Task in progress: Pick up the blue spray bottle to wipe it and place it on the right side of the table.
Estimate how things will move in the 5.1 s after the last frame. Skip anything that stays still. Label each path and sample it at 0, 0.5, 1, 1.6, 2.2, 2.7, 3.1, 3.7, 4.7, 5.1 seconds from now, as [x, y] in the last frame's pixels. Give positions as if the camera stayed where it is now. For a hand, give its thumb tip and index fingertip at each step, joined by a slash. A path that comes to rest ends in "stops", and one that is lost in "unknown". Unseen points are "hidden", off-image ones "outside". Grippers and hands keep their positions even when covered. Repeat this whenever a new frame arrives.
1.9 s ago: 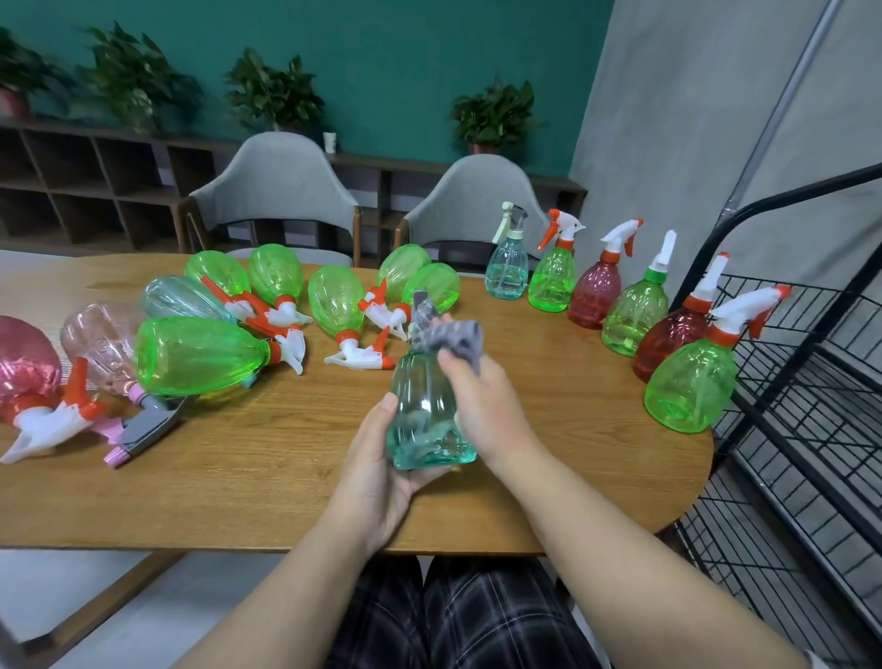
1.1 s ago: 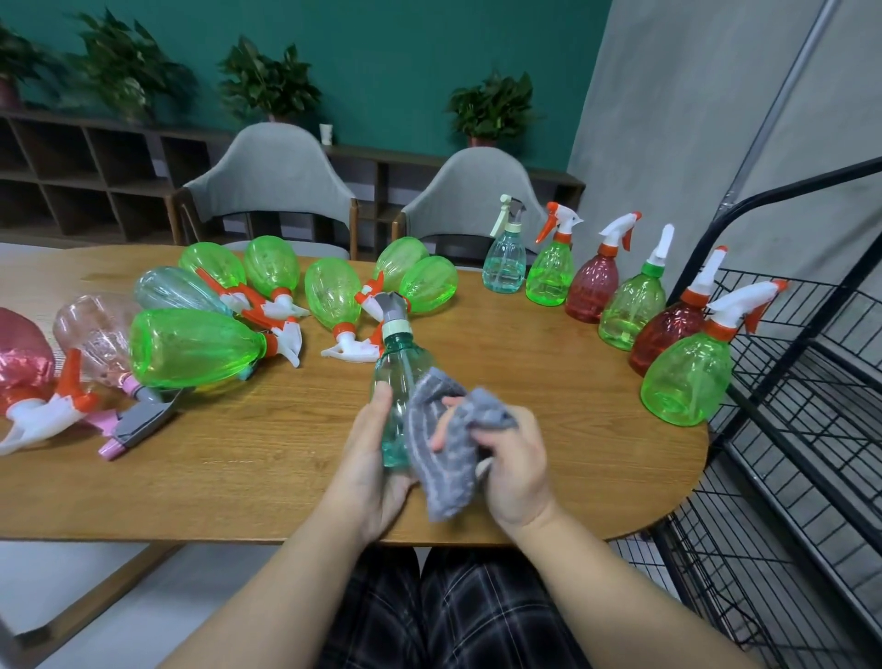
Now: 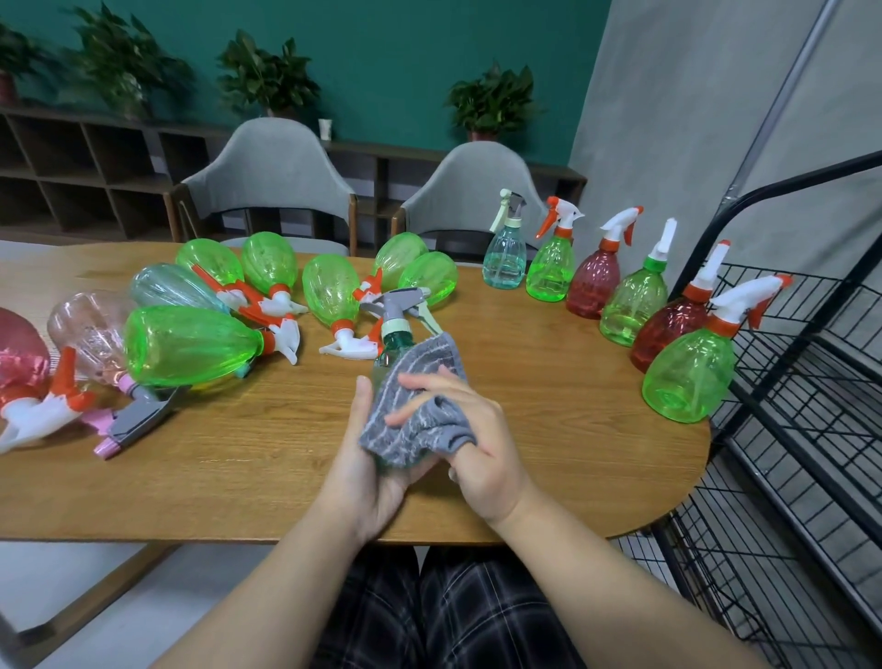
blue-teal spray bottle with grey trigger: [395, 366] [411, 385] [396, 416] [380, 371] [407, 353] [402, 364] [425, 388] [446, 402] [445, 398] [441, 395]
grey striped cloth: [416, 408] [505, 352] [406, 385] [479, 453] [450, 460] [471, 462] [550, 332] [438, 298] [493, 322] [495, 355]
left hand: [365, 377]/[426, 375] [384, 372]/[428, 381] [358, 378]/[419, 375] [351, 365]/[398, 362] [452, 403]/[412, 360] [442, 408]/[395, 365] [445, 428]/[420, 381] [468, 457]/[437, 392] [459, 444]/[437, 385] [450, 436]/[431, 385]
right hand: [424, 427]/[389, 409] [516, 328]/[487, 333] [410, 412]/[377, 382] [517, 423]/[488, 415] [487, 389]/[417, 384] [508, 405]/[458, 418] [546, 317]/[517, 319] [422, 299]/[464, 298] [504, 273]/[489, 322] [484, 338]/[505, 371]

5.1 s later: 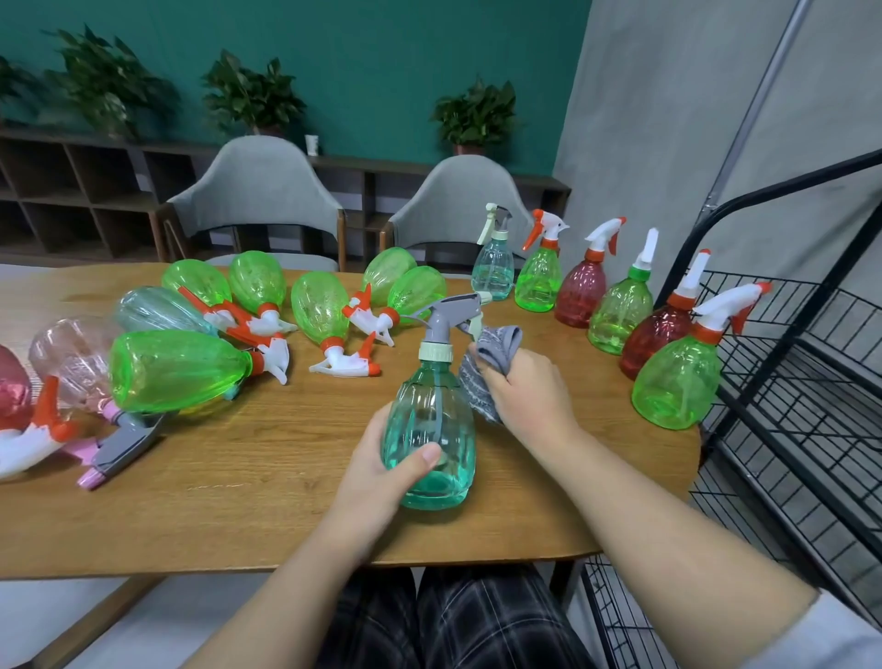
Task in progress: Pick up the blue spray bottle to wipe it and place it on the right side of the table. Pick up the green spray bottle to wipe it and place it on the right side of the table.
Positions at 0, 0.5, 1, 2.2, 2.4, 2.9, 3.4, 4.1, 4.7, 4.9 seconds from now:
blue-teal spray bottle with grey trigger: [431, 414] [427, 403] [523, 374] [541, 302] [528, 288] [515, 275] stops
grey striped cloth: [485, 370] [501, 378] [553, 347] [548, 355] [535, 341] [520, 332] [483, 320] [342, 384] [350, 410] [353, 419]
green spray bottle with white and orange trigger: [187, 370] [187, 370] [187, 370] [187, 370] [187, 370] [187, 370] [187, 370] [200, 363] [195, 372] [205, 374]
left hand: [442, 455]/[422, 402] [408, 421]/[411, 410] [394, 411]/[387, 382] [379, 404]/[383, 374] [385, 365]/[391, 343] [382, 353]/[384, 337] [347, 385]/[349, 370] [212, 395]/[149, 316] [195, 415]/[128, 333] [212, 423]/[141, 348]
right hand: [473, 353]/[496, 386] [473, 320]/[465, 355] [538, 307]/[529, 316] [549, 332]/[552, 340] [536, 323]/[545, 325] [522, 312]/[531, 314] [482, 289]/[479, 305] [350, 350]/[332, 363] [356, 393]/[341, 395] [359, 401]/[345, 402]

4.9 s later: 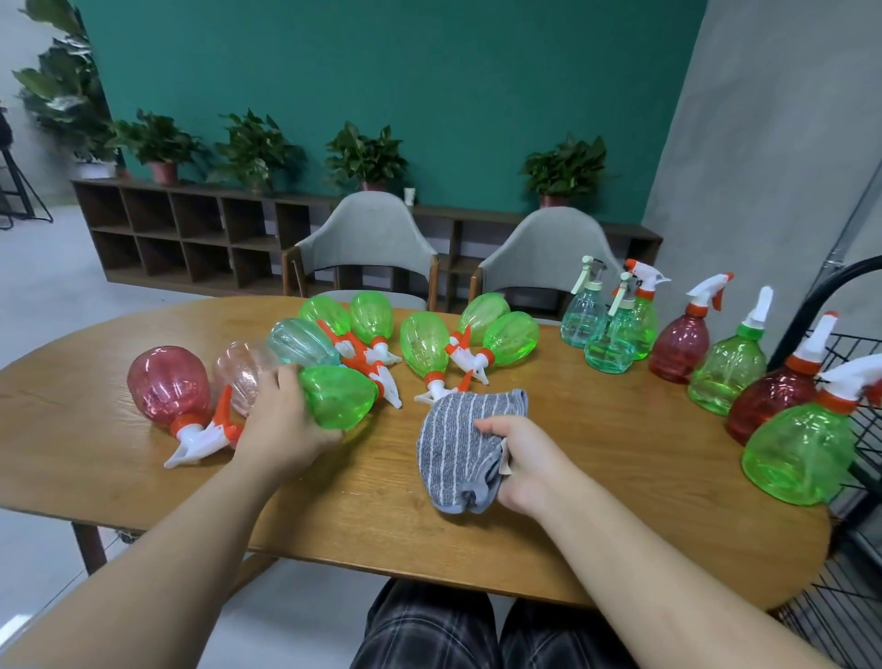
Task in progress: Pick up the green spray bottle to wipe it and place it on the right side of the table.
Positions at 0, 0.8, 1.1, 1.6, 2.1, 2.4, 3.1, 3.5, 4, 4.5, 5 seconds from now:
grey striped cloth: [463, 448] [585, 440] [596, 439] [541, 409] [512, 473] [567, 506] [529, 420] [529, 468] [589, 412] [532, 430] [576, 483]
green spray bottle with white and orange trigger: [338, 395] [522, 430] [530, 440] [515, 454] [505, 427] [494, 428] [500, 453] [492, 434] [514, 433] [509, 459] [502, 437]
left hand: [343, 437]/[297, 369] [470, 429]/[479, 435] [486, 433]/[522, 432] [499, 429]/[510, 415] [442, 434]/[494, 427] [479, 434]/[481, 426] [468, 436]/[511, 425] [461, 429]/[515, 433] [506, 439]/[499, 424] [479, 434]/[521, 423] [497, 430]/[499, 432]
right hand: [469, 432]/[456, 432] [568, 411]/[534, 418] [576, 419]/[537, 437] [526, 428]/[507, 382] [504, 502]/[480, 461] [577, 457]/[564, 477] [523, 439]/[500, 399] [530, 479]/[497, 473] [572, 402]/[555, 402] [524, 449]/[498, 417] [583, 446]/[565, 458]

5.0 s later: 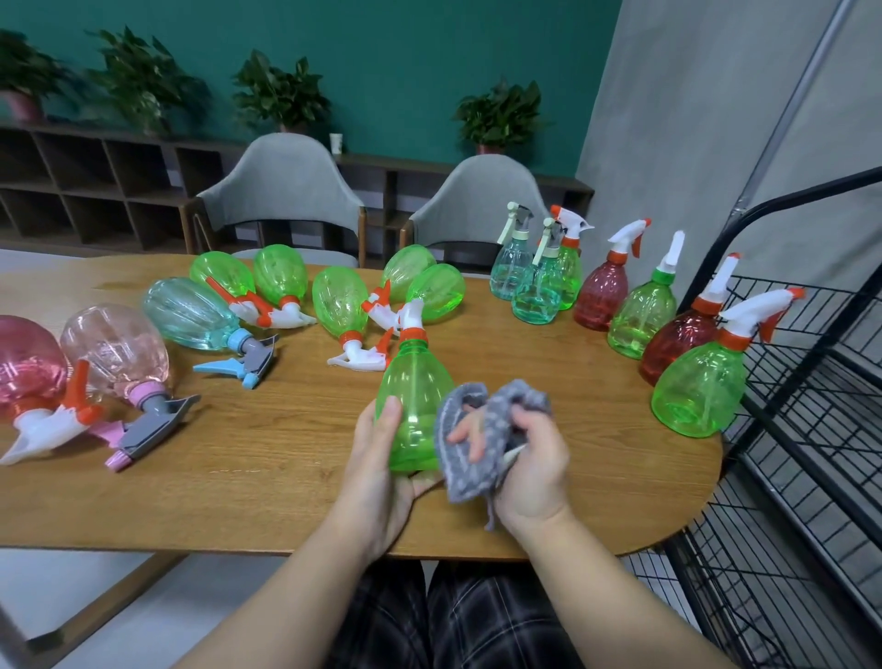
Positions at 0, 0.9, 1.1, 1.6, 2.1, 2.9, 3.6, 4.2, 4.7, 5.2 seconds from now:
grey striped cloth: [482, 439] [447, 396] [447, 424] [498, 347] [442, 400] [504, 353] [459, 433] [454, 350] [439, 424] [499, 371]
green spray bottle with white and orange trigger: [415, 396] [428, 426] [416, 397] [437, 398] [428, 427] [438, 404] [404, 402] [430, 405] [406, 395] [432, 399]
left hand: [400, 389]/[413, 391] [387, 399]/[442, 392] [373, 395]/[437, 392] [427, 411]/[437, 403] [381, 398]/[438, 389] [416, 404]/[446, 403] [342, 422]/[369, 402] [401, 400]/[423, 384] [364, 396]/[433, 392] [407, 409]/[441, 402]
right hand: [489, 400]/[471, 414] [447, 412]/[412, 388] [455, 431]/[416, 424] [487, 336]/[466, 339] [442, 415]/[411, 396] [505, 329]/[484, 341] [461, 444]/[426, 439] [437, 358]/[422, 337] [447, 441]/[404, 436] [494, 356]/[472, 367]

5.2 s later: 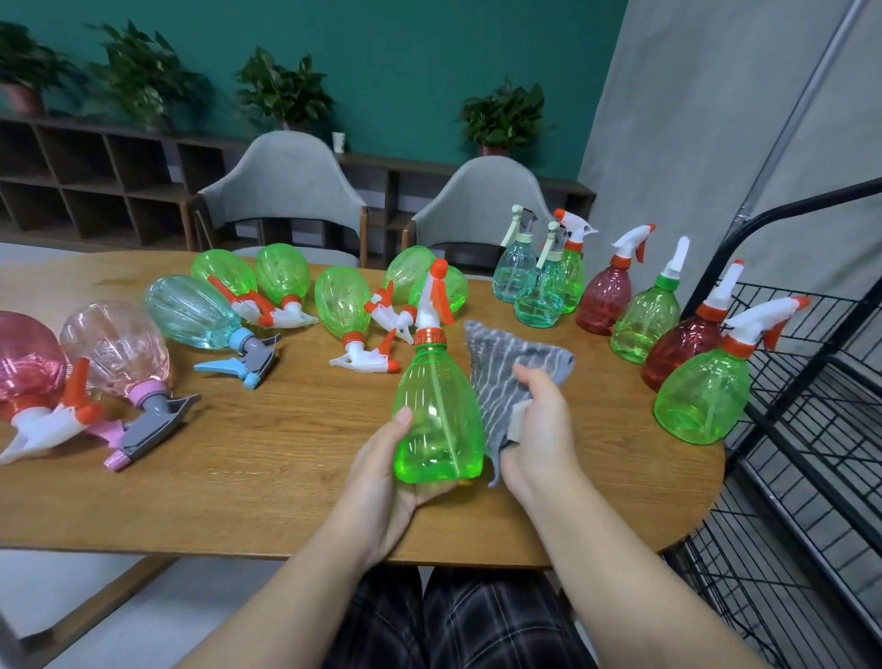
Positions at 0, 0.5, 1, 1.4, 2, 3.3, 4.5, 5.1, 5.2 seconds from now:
grey striped cloth: [504, 375] [444, 391] [487, 445] [471, 347] [442, 400] [439, 385] [491, 450] [463, 513] [473, 517]
green spray bottle with white and orange trigger: [437, 403] [430, 429] [419, 407] [442, 408] [431, 437] [422, 433] [410, 405] stops
left hand: [412, 413]/[445, 406] [407, 413]/[445, 400] [404, 395]/[436, 401] [417, 409]/[442, 394] [407, 406]/[447, 396] [402, 404]/[449, 390] [429, 431]/[422, 399] [460, 461]/[413, 396] [449, 450]/[406, 391]
right hand: [500, 360]/[477, 371] [443, 410]/[411, 377] [500, 412]/[471, 442] [450, 361]/[437, 355] [445, 422]/[406, 395] [432, 412]/[415, 356] [511, 418]/[463, 410] [486, 432]/[432, 446] [492, 434]/[444, 456]

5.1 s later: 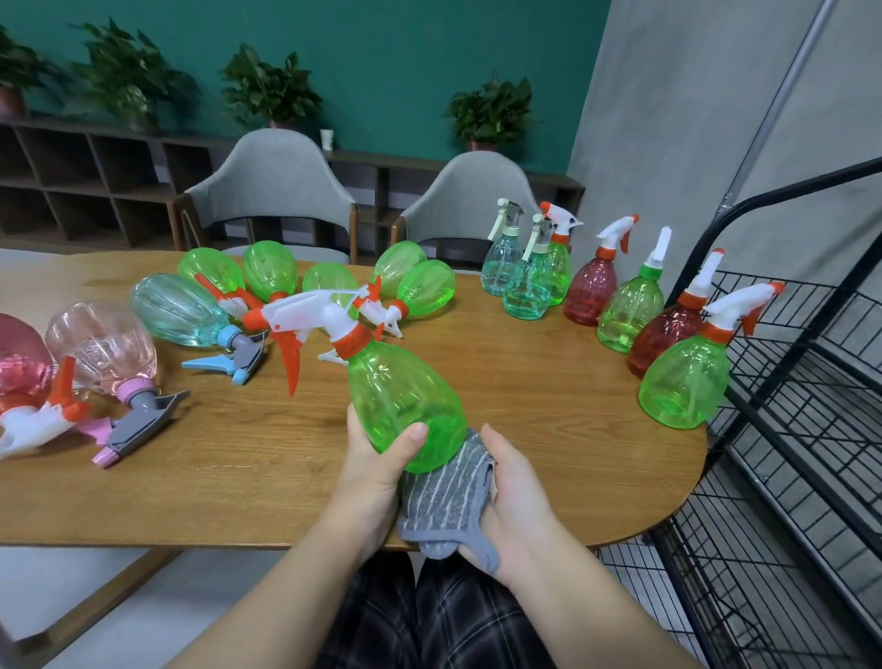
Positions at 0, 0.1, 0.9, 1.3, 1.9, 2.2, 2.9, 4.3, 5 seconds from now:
grey striped cloth: [449, 499] [458, 503] [453, 271] [392, 297] [459, 297] [472, 291] [449, 285] [532, 337] [543, 366]
green spray bottle with white and orange trigger: [398, 396] [399, 396] [412, 436] [437, 441] [453, 425] [458, 433] [451, 436] [489, 384] [554, 327]
left hand: [444, 447]/[399, 387] [433, 437]/[392, 383] [460, 455]/[434, 404] [467, 461]/[436, 402] [465, 461]/[443, 398] [460, 467]/[446, 403] [461, 460]/[441, 407] [433, 427]/[427, 387] [421, 421]/[429, 397]
right hand: [471, 420]/[419, 436] [476, 422]/[429, 445] [391, 282]/[424, 260] [366, 318]/[397, 249] [441, 237]/[463, 295] [471, 250]/[484, 318] [400, 344]/[409, 343] [490, 331]/[494, 339] [551, 375]/[545, 356]

